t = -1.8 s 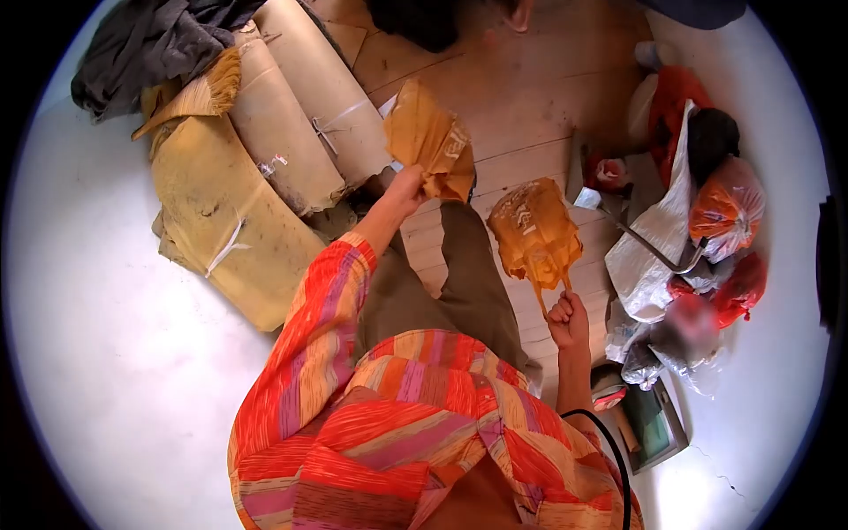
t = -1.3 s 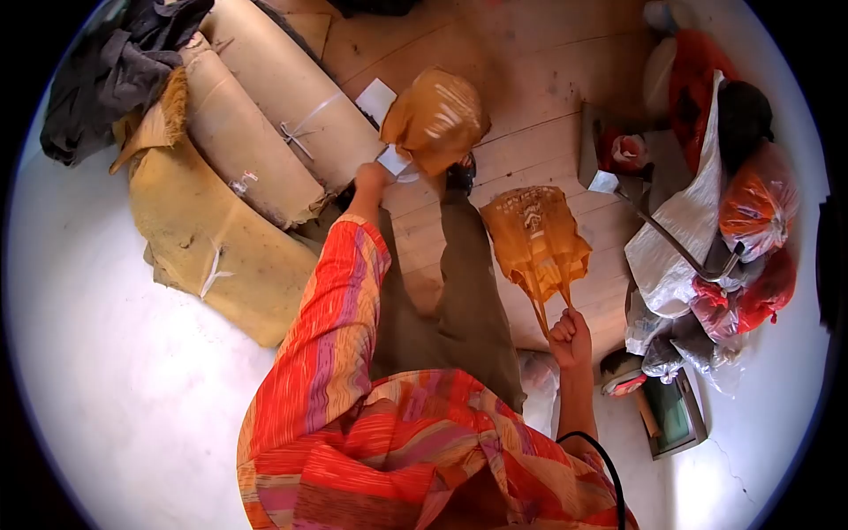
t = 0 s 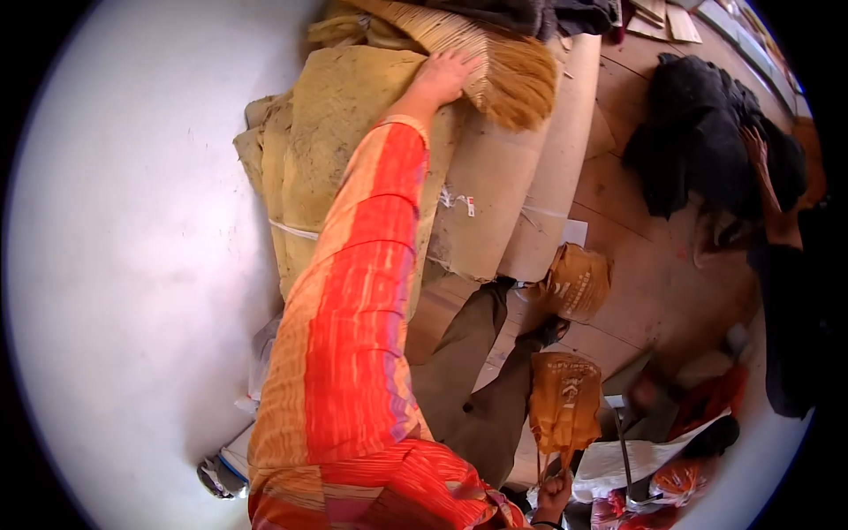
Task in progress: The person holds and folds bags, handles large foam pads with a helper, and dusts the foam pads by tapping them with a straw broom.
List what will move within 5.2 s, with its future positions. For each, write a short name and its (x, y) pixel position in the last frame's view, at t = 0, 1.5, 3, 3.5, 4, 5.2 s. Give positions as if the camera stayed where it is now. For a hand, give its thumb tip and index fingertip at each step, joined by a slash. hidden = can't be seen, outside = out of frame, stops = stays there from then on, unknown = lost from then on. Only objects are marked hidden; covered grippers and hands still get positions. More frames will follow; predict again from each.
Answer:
orange printed tote bag: (564, 400) (595, 384) (594, 348) (590, 368) (588, 369) (592, 378)
straw hand broom: (464, 50) (511, 399) (545, 349) (567, 287) (570, 294) (537, 338)
left hand: (456, 91)/(479, 59) (516, 438)/(510, 436) (551, 394)/(555, 370) (574, 353)/(573, 331) (576, 357)/(575, 335) (542, 364)/(548, 343)
right hand: (572, 473)/(566, 476) (570, 420)/(566, 423) (571, 383)/(566, 385) (581, 399)/(575, 396) (583, 398)/(584, 395) (587, 402)/(589, 399)

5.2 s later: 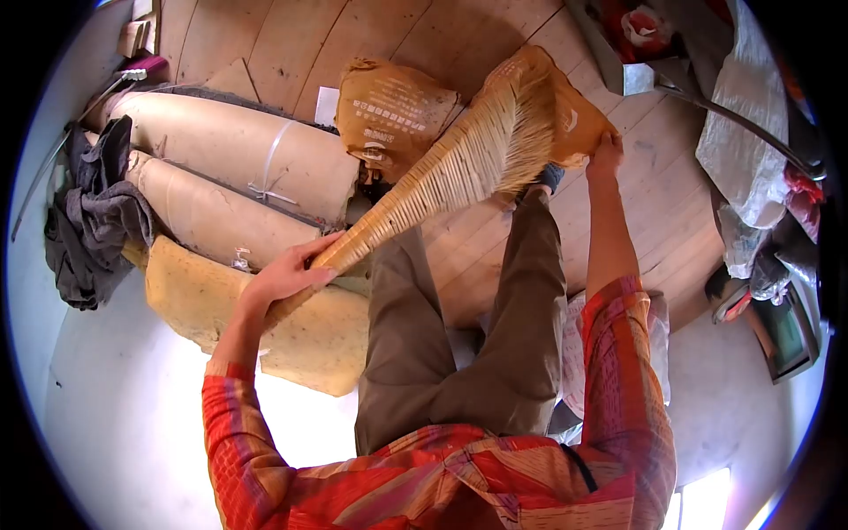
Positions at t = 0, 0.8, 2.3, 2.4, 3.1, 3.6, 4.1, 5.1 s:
orange printed tote bag: (563, 106) (553, 115) (540, 116) (540, 115) (552, 110) (558, 91) (522, 109) (590, 125)
straw hand broom: (431, 185) (413, 158) (417, 158) (423, 161) (428, 171) (362, 172) (373, 180) (459, 211)
left hand: (327, 270)/(332, 232) (324, 269)/(323, 244) (389, 267)/(376, 245) (396, 274)/(379, 246) (410, 278)/(395, 253) (363, 291)/(346, 261) (359, 295)/(349, 266) (429, 334)/(417, 295)
right hand: (605, 132)/(605, 124) (562, 158)/(561, 158) (603, 166)/(605, 163) (616, 171)/(613, 167) (596, 151)/(591, 151) (603, 137)/(589, 150) (578, 227)/(582, 224) (655, 187)/(658, 181)

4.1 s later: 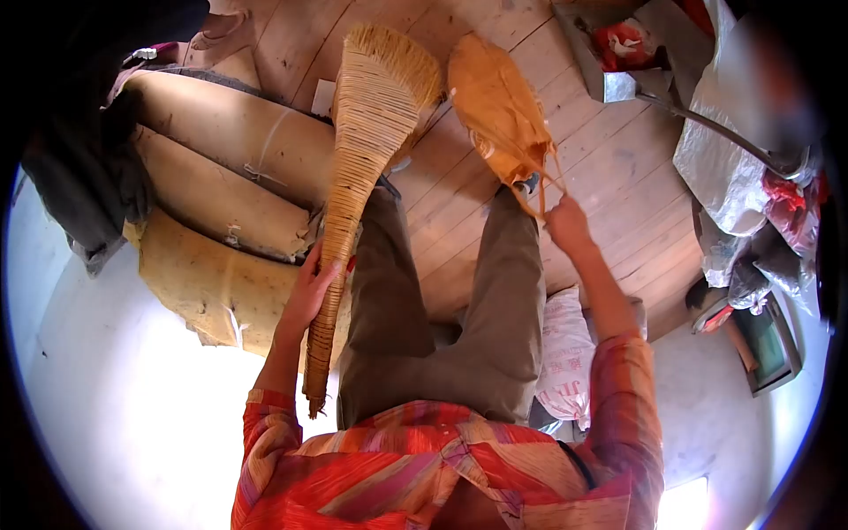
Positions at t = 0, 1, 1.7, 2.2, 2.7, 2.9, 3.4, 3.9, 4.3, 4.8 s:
orange printed tote bag: (500, 109) (563, 123) (558, 123) (557, 122) (563, 123) (559, 121) (557, 123) (523, 145) (579, 216) (621, 247)
straw hand broom: (358, 162) (432, 193) (429, 201) (406, 152) (472, 193) (431, 200) (398, 236) (451, 250) (436, 272) (409, 324)
left hand: (337, 261)/(331, 238) (397, 302)/(390, 268) (363, 305)/(356, 269) (357, 222)/(353, 197) (391, 288)/(385, 249) (365, 324)/(356, 283) (367, 331)/(360, 296) (418, 362)/(401, 329) (441, 371)/(415, 343) (420, 405)/(408, 385)
right hand: (547, 218)/(551, 216) (624, 186)/(628, 181) (601, 179)/(604, 171) (597, 179)/(602, 170) (608, 170)/(610, 162) (606, 169)/(607, 161) (609, 170)/(609, 162) (565, 230)/(570, 231) (644, 353)/(648, 353) (629, 325)/(632, 325)

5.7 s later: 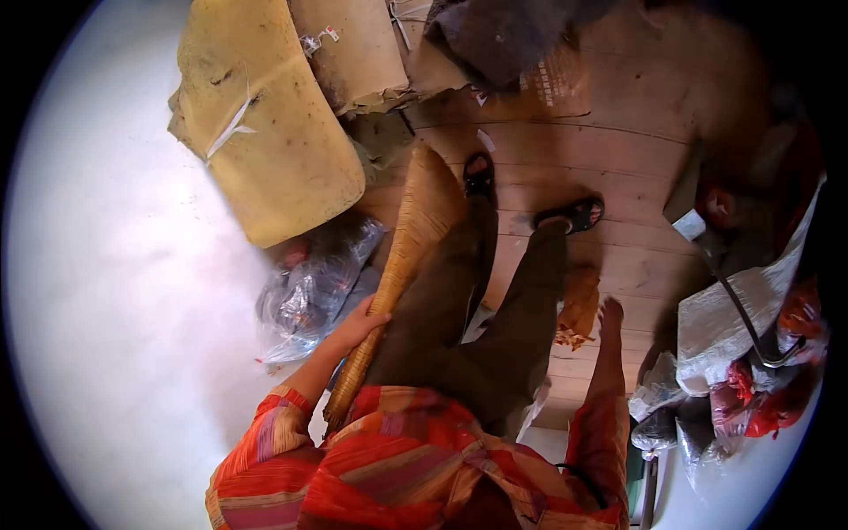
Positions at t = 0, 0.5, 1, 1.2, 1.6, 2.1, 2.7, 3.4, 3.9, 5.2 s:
orange printed tote bag: (554, 85) (554, 85) (541, 89) (548, 89) (541, 98) (579, 162) (622, 227) stops
straw hand broom: (408, 252) (404, 235) (413, 230) (412, 228) (416, 233) (427, 229) (542, 267) (602, 291) (550, 259) (515, 226)
left hand: (389, 317)/(386, 296) (386, 300)/(392, 294) (395, 296)/(400, 289) (395, 295)/(401, 290) (405, 298)/(410, 291) (400, 326)/(397, 294) (470, 342)/(474, 300) (562, 331)/(563, 297) (506, 314)/(503, 275) (502, 261)/(500, 239)
right hand: (602, 299)/(610, 300) (487, 119)/(490, 114) (485, 100)/(492, 95) (494, 96)/(502, 91) (503, 101)/(508, 93) (598, 192)/(595, 187) (623, 252)/(625, 245) (593, 279)/(590, 273) (587, 320)/(582, 315) (596, 347)/(594, 340)

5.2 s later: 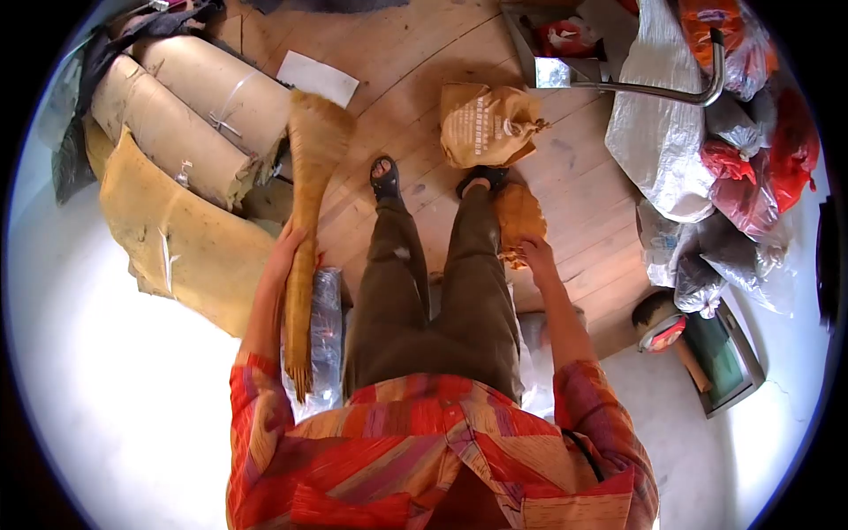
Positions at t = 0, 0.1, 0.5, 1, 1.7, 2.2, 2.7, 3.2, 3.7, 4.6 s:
orange printed tote bag: (486, 126) (486, 126) (486, 126) (486, 126) (486, 126) (486, 126) (486, 126) (486, 126) (486, 126) (465, 108)
straw hand broom: (309, 199) (321, 205) (367, 220) (393, 218) (361, 240) (370, 253) (356, 243) (358, 241) (420, 190) (333, 186)
left hand: (310, 228)/(315, 215) (318, 254)/(319, 231) (349, 283)/(344, 256) (336, 295)/(331, 270) (342, 306)/(341, 286) (343, 320)/(342, 298) (342, 304)/(341, 286) (340, 311)/(336, 292) (384, 289)/(373, 262) (347, 286)/(332, 270)
right hand: (521, 242)/(516, 237) (521, 239)/(516, 234) (500, 241)/(493, 236) (499, 233)/(493, 229) (483, 224)/(477, 220) (475, 229)/(469, 224) (479, 229)/(473, 224) (497, 219)/(496, 213) (536, 140)/(539, 146) (445, 141)/(444, 123)

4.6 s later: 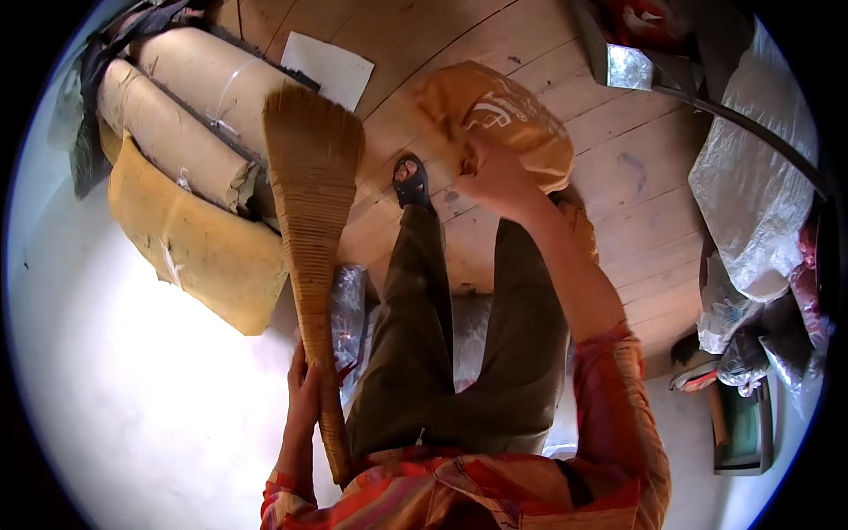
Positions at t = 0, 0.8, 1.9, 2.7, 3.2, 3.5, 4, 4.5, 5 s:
orange printed tote bag: (497, 122) (517, 137) (513, 126) (461, 184) (451, 189) (445, 179) (436, 177) (430, 182) (450, 180)
straw hand broom: (311, 225) (347, 234) (375, 191) (343, 225) (295, 211) (258, 203) (281, 191) (262, 208) (308, 235)
left hand: (319, 361)/(310, 331) (327, 351)/(327, 321) (323, 352)/(328, 318) (283, 330)/(286, 299) (239, 332)/(251, 304) (236, 280)/(237, 258) (243, 272)/(244, 245) (248, 295)/(245, 268) (278, 338)/(281, 311)
right hand: (460, 175)/(464, 141) (550, 197)/(552, 192) (544, 155)/(541, 158) (464, 220)/(475, 212) (461, 236)/(467, 232) (456, 248)/(458, 245) (448, 242)/(447, 241) (454, 233)/(460, 226) (458, 219)/(460, 238)

